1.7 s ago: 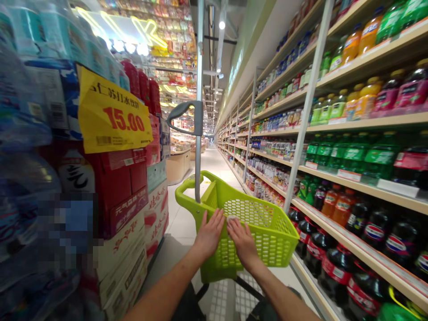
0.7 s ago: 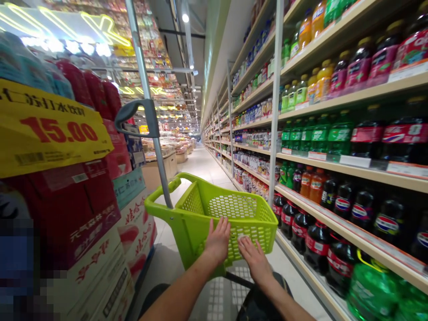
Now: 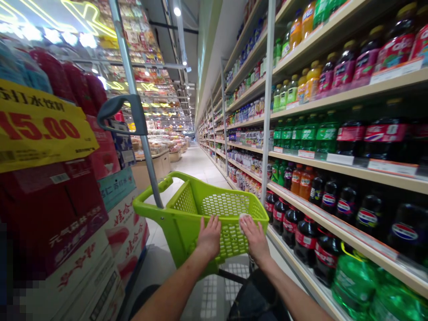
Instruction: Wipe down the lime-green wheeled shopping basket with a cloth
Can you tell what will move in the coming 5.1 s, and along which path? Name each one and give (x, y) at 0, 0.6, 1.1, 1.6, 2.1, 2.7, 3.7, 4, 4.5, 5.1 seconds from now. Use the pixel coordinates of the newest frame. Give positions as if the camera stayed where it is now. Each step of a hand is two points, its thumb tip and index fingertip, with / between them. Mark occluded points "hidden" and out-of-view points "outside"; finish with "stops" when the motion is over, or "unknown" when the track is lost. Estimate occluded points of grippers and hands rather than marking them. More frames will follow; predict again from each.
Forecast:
small white cloth: (245, 219) (263, 242) (265, 235) (240, 231) (225, 220) (215, 229) (182, 235) (172, 234) (167, 241) (141, 184)
left hand: (217, 241)/(220, 223) (215, 239)/(219, 221) (214, 243)/(219, 224) (220, 249)/(224, 228) (199, 245)/(206, 225) (183, 247)/(190, 225) (156, 256)/(163, 230) (146, 257)/(154, 230) (134, 259)/(142, 229) (135, 233)/(140, 208)
right hand: (253, 238)/(240, 225) (273, 249)/(260, 234) (271, 245)/(263, 227) (249, 243)/(237, 228) (234, 237)/(223, 223) (222, 242)/(207, 231) (190, 241)/(175, 234) (178, 242)/(166, 237) (173, 247)/(160, 245) (154, 195)/(139, 192)

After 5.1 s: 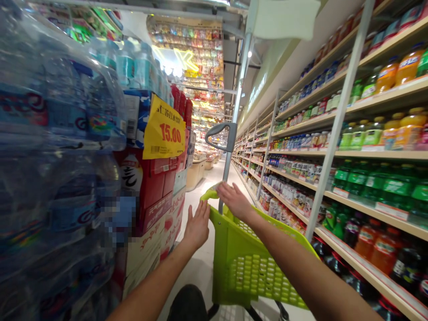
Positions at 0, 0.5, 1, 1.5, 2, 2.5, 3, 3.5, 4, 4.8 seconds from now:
small white cloth: (218, 188) (222, 177) (223, 196) (255, 232) (259, 235) (295, 252) (292, 253) (297, 255) (291, 251) (247, 237)
left hand: (204, 228)/(209, 207) (211, 211)/(216, 192) (211, 218)/(215, 199) (227, 233)/(232, 217) (231, 237)/(235, 224) (235, 245)/(239, 228) (233, 247)/(238, 228) (234, 249)/(239, 228) (236, 251)/(239, 229) (238, 252)/(241, 229)
right hand: (226, 201)/(216, 194) (230, 184)/(220, 179) (229, 205)/(218, 198) (258, 238)/(251, 227) (264, 245)/(256, 232) (301, 266)/(288, 248) (301, 270)/(288, 249) (302, 272)/(292, 250) (294, 266)/(284, 244) (256, 251)/(246, 234)

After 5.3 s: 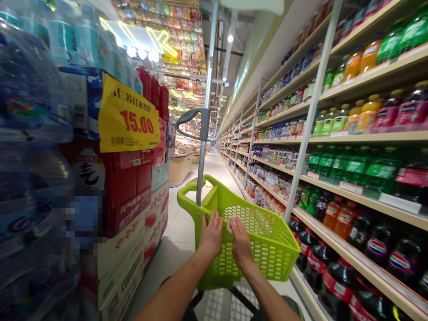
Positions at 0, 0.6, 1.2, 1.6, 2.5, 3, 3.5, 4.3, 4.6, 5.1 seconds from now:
small white cloth: (232, 224) (228, 219) (231, 221) (217, 213) (238, 221) (219, 219) (211, 241) (216, 192) (212, 209) (207, 188)
lime-green wheeled shopping basket: (237, 234) (237, 234) (237, 234) (237, 234) (238, 235) (244, 233) (246, 233) (243, 237) (242, 235) (240, 240)
left hand: (221, 241)/(222, 218) (223, 242)/(224, 218) (213, 237)/(216, 214) (210, 232)/(214, 210) (198, 225)/(200, 203) (206, 225)/(209, 205) (200, 220)/(207, 201) (204, 219)/(209, 203) (205, 220)/(209, 203) (204, 223)/(209, 203)
right hand: (240, 236)/(232, 220) (237, 236)/(229, 219) (240, 234)/(233, 218) (224, 225)/(217, 211) (239, 228)/(230, 214) (221, 232)/(213, 223) (220, 245)/(209, 240) (225, 207)/(215, 195) (224, 215)/(210, 209) (218, 193)/(207, 190)

